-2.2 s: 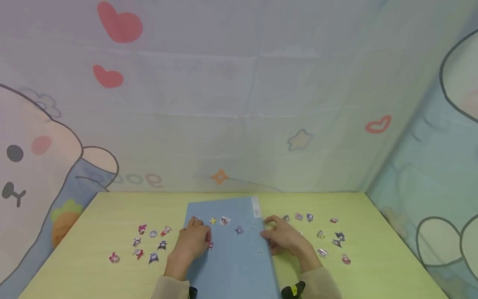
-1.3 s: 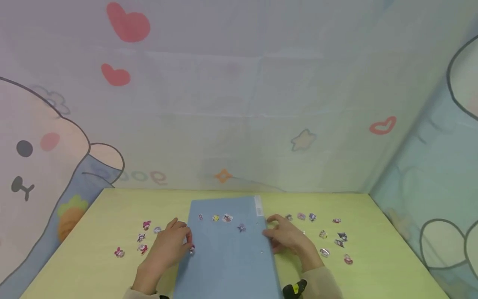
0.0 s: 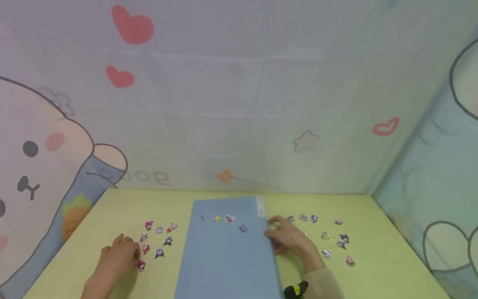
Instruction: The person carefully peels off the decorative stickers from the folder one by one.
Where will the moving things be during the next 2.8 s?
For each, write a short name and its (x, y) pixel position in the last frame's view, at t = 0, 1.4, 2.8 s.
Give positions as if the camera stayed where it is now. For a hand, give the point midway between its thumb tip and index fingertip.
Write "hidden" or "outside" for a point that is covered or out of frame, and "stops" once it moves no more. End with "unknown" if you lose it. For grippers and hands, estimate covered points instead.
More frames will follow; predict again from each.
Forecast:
left hand: (153, 252) (222, 224) (237, 214)

